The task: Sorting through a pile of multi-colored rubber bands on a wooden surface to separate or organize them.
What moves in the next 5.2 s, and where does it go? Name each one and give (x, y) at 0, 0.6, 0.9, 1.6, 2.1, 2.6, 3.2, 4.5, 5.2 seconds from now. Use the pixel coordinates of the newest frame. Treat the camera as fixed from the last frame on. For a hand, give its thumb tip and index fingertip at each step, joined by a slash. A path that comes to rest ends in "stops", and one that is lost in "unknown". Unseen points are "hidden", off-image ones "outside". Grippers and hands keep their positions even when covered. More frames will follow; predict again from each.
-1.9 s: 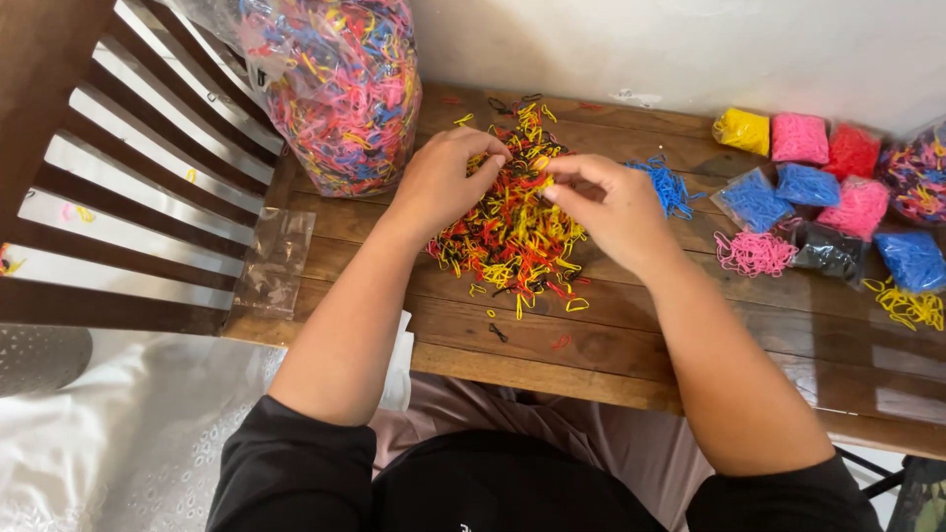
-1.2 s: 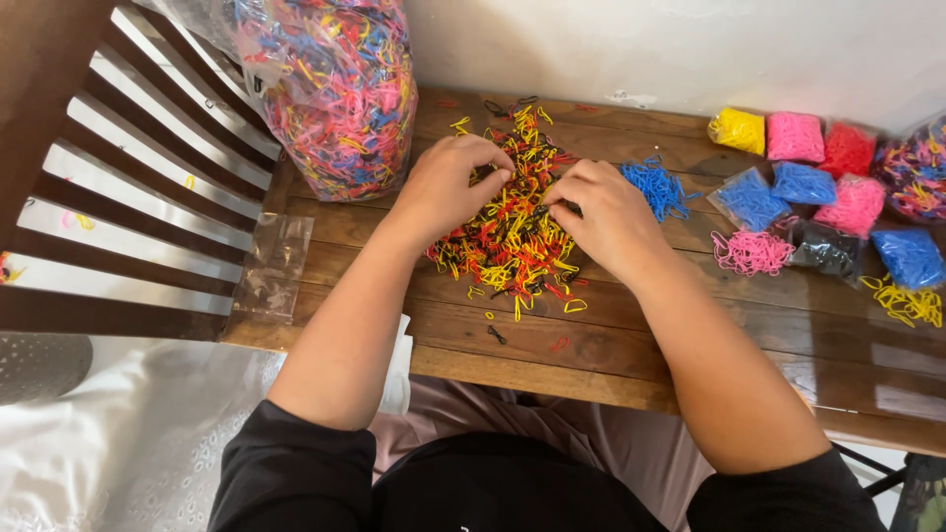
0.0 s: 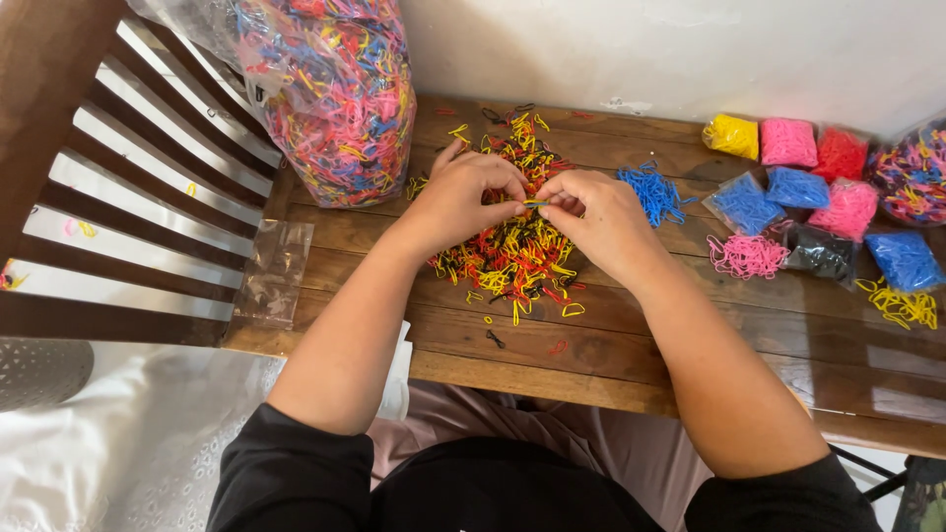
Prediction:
pile of yellow, red and black rubber bands: (508, 236) (508, 236) (508, 236) (508, 236) (500, 222) (513, 222) (501, 213) (506, 221) (505, 224)
left hand: (523, 211)/(525, 205) (519, 209)/(521, 204) (517, 203)/(518, 202) (486, 135)/(497, 139) (499, 153)/(494, 159) (513, 235)/(524, 184) (514, 164)/(515, 134) (509, 191)/(514, 173) (507, 193)/(538, 152)
right hand: (545, 214)/(542, 199) (547, 208)/(545, 200) (555, 207)/(553, 197) (634, 188)/(634, 163) (515, 242)/(508, 215) (553, 202)/(551, 177) (556, 203)/(553, 178) (554, 202)/(549, 186) (556, 191)/(548, 178)

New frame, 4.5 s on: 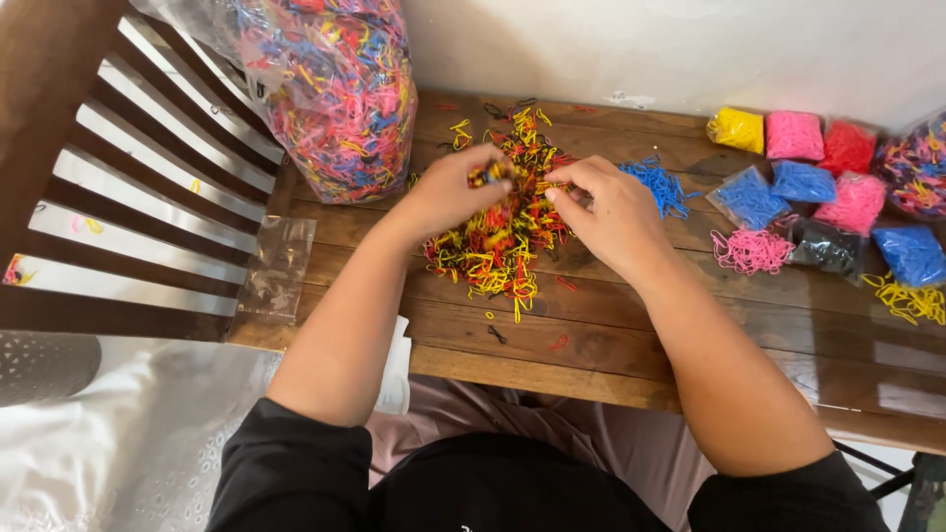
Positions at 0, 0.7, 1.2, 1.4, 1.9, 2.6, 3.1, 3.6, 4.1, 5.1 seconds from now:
single blue rubber band: hidden hidden hidden hidden hidden hidden hidden hidden (513, 202) (618, 160)
left hand: (509, 186)/(514, 168) (506, 188)/(538, 146) (502, 182)/(511, 175) (491, 184)/(494, 187) (483, 179)/(499, 177) (496, 245)/(490, 222) (499, 197)/(512, 172) (474, 174)/(493, 158) (511, 200)/(510, 188) (484, 178)/(511, 168)
right hand: (554, 196)/(549, 181) (556, 185)/(548, 173) (540, 201)/(530, 194) (525, 208)/(516, 205) (508, 210)/(504, 207) (536, 186)/(527, 176) (532, 189)/(525, 181) (482, 239)/(473, 238) (518, 205)/(518, 197) (626, 164)/(625, 162)

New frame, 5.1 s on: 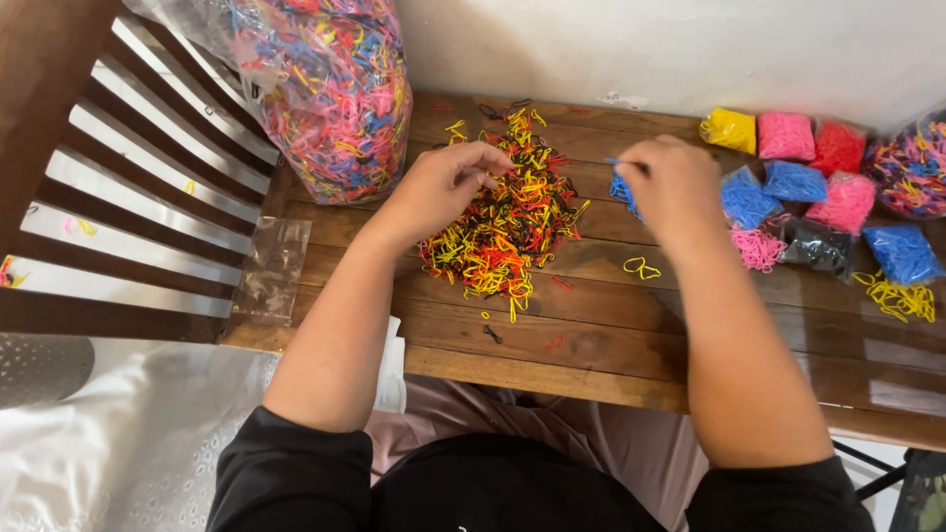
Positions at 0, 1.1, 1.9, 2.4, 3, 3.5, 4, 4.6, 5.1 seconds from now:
left hand: (481, 178)/(507, 169) (501, 243)/(502, 173) (477, 163)/(493, 149) (480, 175)/(491, 164) (502, 197)/(516, 175) (497, 162)/(513, 144) (507, 164)/(520, 152) stops
right hand: (621, 165)/(620, 163) (527, 195)/(537, 178) (526, 188)/(518, 168) (537, 195)/(532, 190) (537, 200)/(533, 188) (538, 194)/(533, 182) (488, 217)/(490, 207) (534, 188)/(536, 174) (529, 193)/(531, 182)

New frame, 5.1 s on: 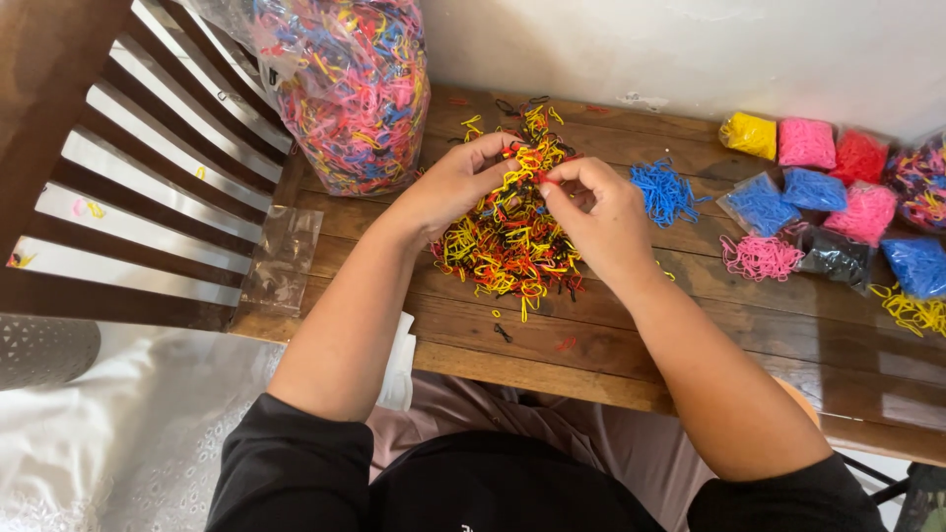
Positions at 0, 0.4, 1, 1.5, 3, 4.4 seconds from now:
left hand: (522, 161)/(536, 151) (518, 153)/(529, 147) (517, 152)/(532, 140) (524, 163)/(538, 153) (484, 164)/(518, 147) (492, 154)/(506, 148)
right hand: (546, 191)/(549, 180) (559, 190)/(561, 183) (543, 210)/(535, 204) (508, 213)/(505, 209) (639, 169)/(639, 165) (520, 297)/(516, 300)

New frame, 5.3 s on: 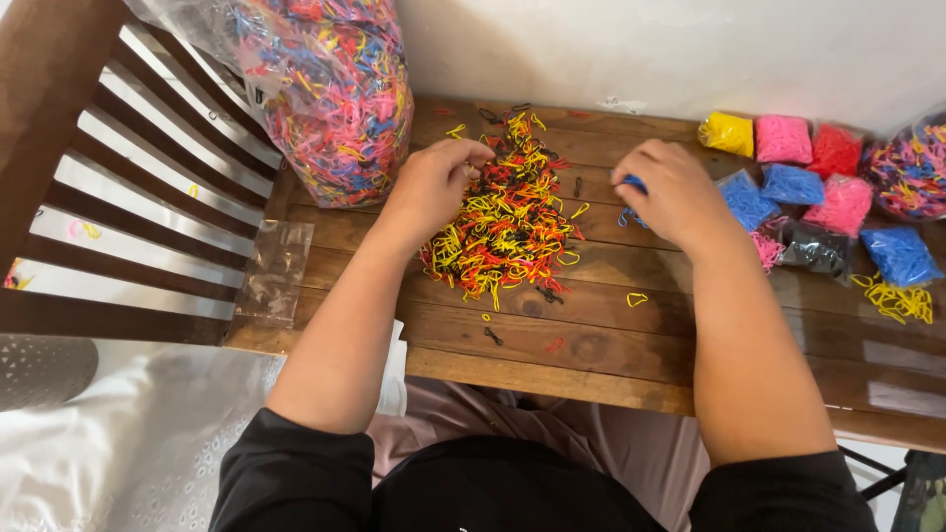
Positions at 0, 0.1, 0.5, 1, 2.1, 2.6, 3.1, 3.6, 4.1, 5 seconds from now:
left hand: (463, 167)/(490, 158) (455, 162)/(481, 152) (506, 211)/(502, 163) (497, 187)/(507, 165) (493, 167)/(518, 145) (493, 175)/(512, 158) (520, 234)/(521, 188) (498, 188)/(508, 181) (488, 194)/(508, 177) (499, 193)/(504, 174)
right hand: (616, 187)/(616, 183) (627, 183)/(629, 177) (512, 251)/(516, 236) (515, 250)/(524, 241) (558, 188)/(554, 176) (529, 220)/(530, 209) (527, 223)/(531, 209) (539, 211)/(534, 201) (540, 215)/(531, 190) (532, 219)/(530, 208)

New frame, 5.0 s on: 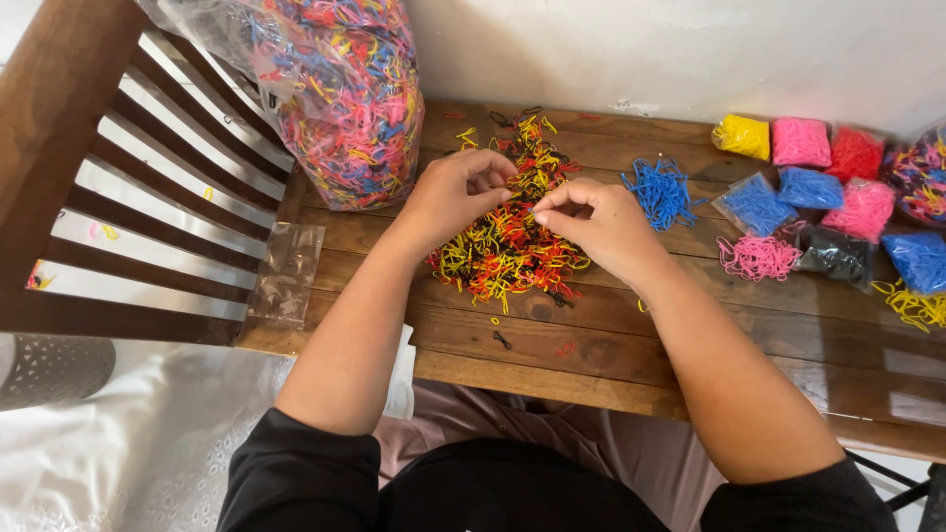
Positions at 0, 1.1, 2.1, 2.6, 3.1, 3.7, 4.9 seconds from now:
pile of yellow, red and black rubber bands: (506, 231) (511, 226) (511, 226) (511, 226) (482, 227) (503, 230) (503, 230)
white cloth: (401, 375) (401, 375) (401, 375) (401, 375) (401, 375) (401, 375) (433, 347)
left hand: (507, 196)/(512, 177) (499, 180)/(506, 176) (496, 179)/(502, 178) (486, 173)/(491, 169) (476, 152)/(484, 150) (509, 111)/(517, 108) (315, 35)/(280, 15)
right hand: (539, 222)/(538, 212) (673, 229)/(676, 164) (699, 207)/(682, 182) (587, 243)/(596, 266) (495, 257)/(507, 238) (446, 348)/(424, 344) (438, 374)/(429, 333)

